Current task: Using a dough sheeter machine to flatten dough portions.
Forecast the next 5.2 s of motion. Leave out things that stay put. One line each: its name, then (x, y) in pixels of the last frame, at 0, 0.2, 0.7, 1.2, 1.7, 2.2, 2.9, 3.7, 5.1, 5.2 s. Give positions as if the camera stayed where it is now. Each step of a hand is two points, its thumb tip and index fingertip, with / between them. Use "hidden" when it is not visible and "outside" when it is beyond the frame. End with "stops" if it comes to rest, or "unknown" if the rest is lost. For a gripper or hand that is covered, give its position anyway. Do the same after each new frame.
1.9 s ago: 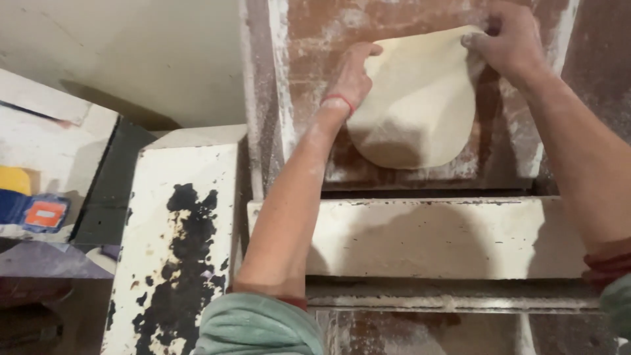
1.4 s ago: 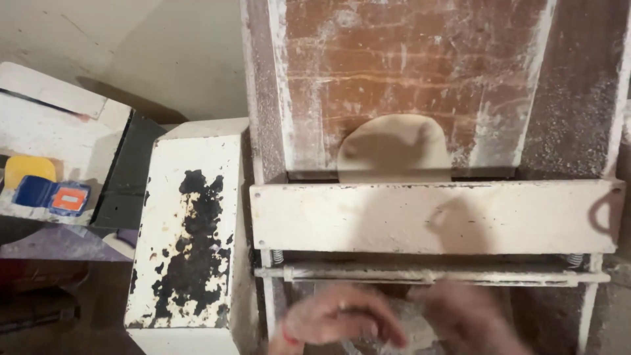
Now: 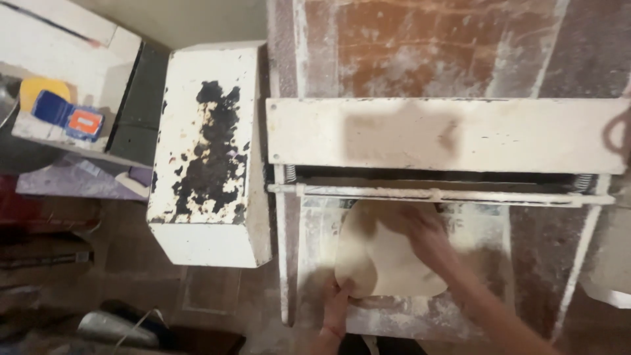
flattened dough sheet: (386, 250) (389, 253) (389, 259) (453, 60) outside (430, 8) (430, 8) (394, 249) outside outside
left hand: (350, 281)/(349, 272) (350, 281)/(346, 271) (348, 242)/(342, 228) outside outside outside (352, 172)/(370, 161) (344, 272)/(341, 265) outside outside
right hand: (413, 230)/(399, 211) (392, 214)/(372, 198) (398, 226)/(398, 220) outside outside outside (479, 172)/(464, 164) (451, 271)/(454, 248) outside outside

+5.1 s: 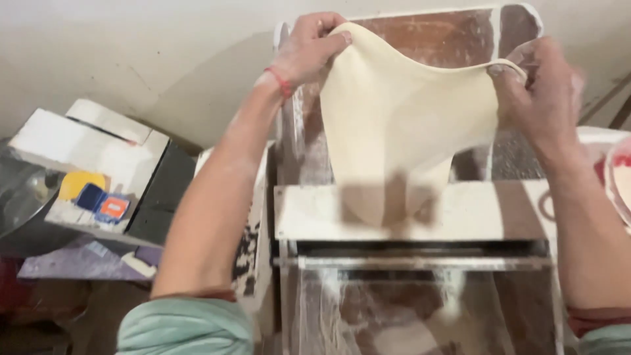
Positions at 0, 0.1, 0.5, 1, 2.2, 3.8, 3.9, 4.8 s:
flattened dough sheet: (399, 120) (397, 111) (389, 118) (402, 141) (391, 327) hidden hidden hidden
left hand: (349, 37)/(351, 40) (353, 38)/(352, 37) (353, 51)/(350, 51) (395, 138)/(389, 114) (339, 341)/(340, 323) unknown
right hand: (500, 67)/(517, 67) (482, 59)/(493, 59) (446, 81)/(459, 81) (426, 230)/(421, 212) (442, 345)/(443, 323) outside outside outside

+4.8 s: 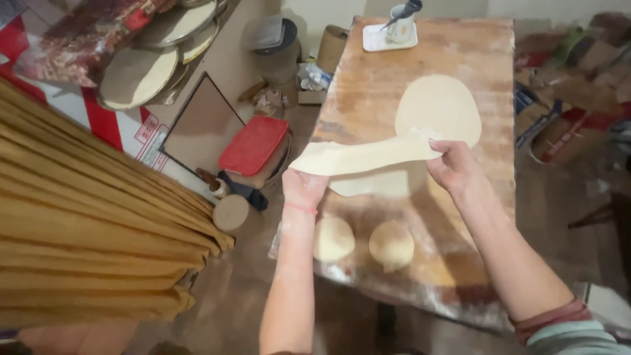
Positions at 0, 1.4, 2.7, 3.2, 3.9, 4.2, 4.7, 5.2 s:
flattened dough sheet: (367, 163) (388, 143) hidden hidden hidden hidden hidden hidden
dough portion: (391, 245) (422, 234) outside outside outside outside outside outside
left hand: (302, 155)/(314, 140) (389, 244)/(394, 241) outside outside outside outside outside outside
right hand: (432, 143)/(422, 131) (413, 242)/(424, 224) outside outside unknown

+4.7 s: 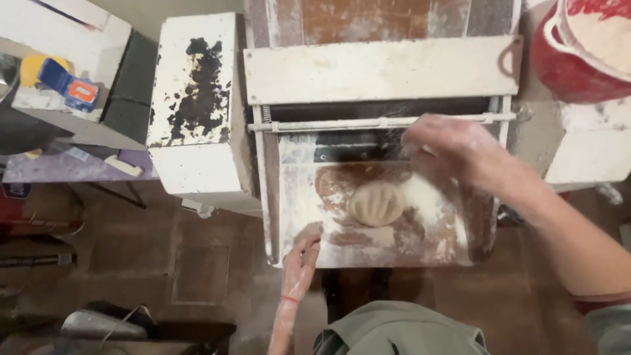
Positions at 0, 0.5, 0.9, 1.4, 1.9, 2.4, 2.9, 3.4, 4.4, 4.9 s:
dough portion: (376, 203) (377, 201) (373, 197) (359, 199) (348, 200) (364, 206) (386, 167) (368, 43) (369, 133) (369, 173)
sheeter adjustment lever: (612, 197) (612, 197) (612, 197) (574, 179) (587, 173) (615, 161) stops
left hand: (316, 247)/(317, 239) (377, 222)/(377, 208) (393, 228)/(390, 192) unknown
right hand: (416, 142)/(410, 135) (420, 224)/(405, 190) (596, 207)/(610, 193) (569, 191)/(577, 188) (570, 185)/(579, 184) (429, 208)/(430, 194) (398, 168)/(397, 159) (382, 20)/(377, 4) (410, 153)/(416, 149) (378, 156)/(387, 155)

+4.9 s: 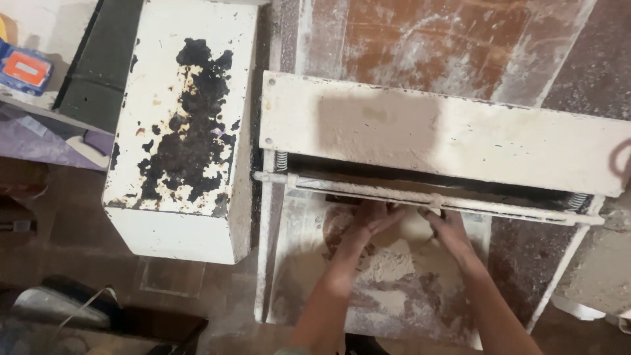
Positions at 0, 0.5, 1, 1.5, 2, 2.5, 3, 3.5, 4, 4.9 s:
dough portion: (406, 227) (491, 201) (449, 45) (395, 63) (384, 201) (393, 207) (400, 194) (383, 213) (371, 226) (416, 227)
left hand: (400, 202)/(393, 196) (441, 226)/(429, 204) (379, 257)/(382, 236) (359, 208)/(356, 193) (363, 179)/(364, 174) (365, 229)/(362, 225) (410, 238)/(405, 213) (368, 251)/(367, 230) (354, 248)/(355, 236) (394, 191)/(378, 170)
right hand: (422, 210)/(429, 204) (526, 180)/(535, 162) (428, 14)/outside (412, 80)/(401, 68) (421, 191)/(407, 191) (445, 259)/(444, 262) (630, 311)/outside (594, 261)/(606, 255) (617, 264)/(627, 264) (426, 233)/(437, 216)

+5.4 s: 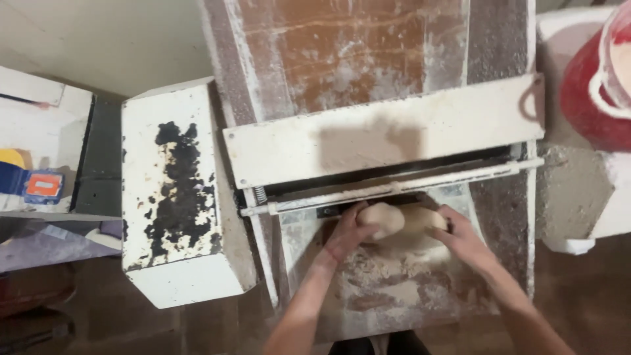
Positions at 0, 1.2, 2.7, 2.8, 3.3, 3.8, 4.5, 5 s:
dough portion: (402, 225) (331, 68) (369, 247) (368, 245) (369, 249) (367, 106) (346, 32) (338, 82)
left hand: (381, 230)/(377, 208) (309, 69)/(317, 57) (337, 286)/(331, 281) (329, 285)/(324, 281) (345, 233)/(335, 230) (303, 85)/(310, 51) outside (332, 212)/(350, 212)
right hand: (429, 232)/(431, 221) outside (419, 258)/(423, 250) (420, 257)/(422, 250) (385, 221)/(388, 208) (435, 47)/(428, 32) outside (380, 213)/(373, 215)

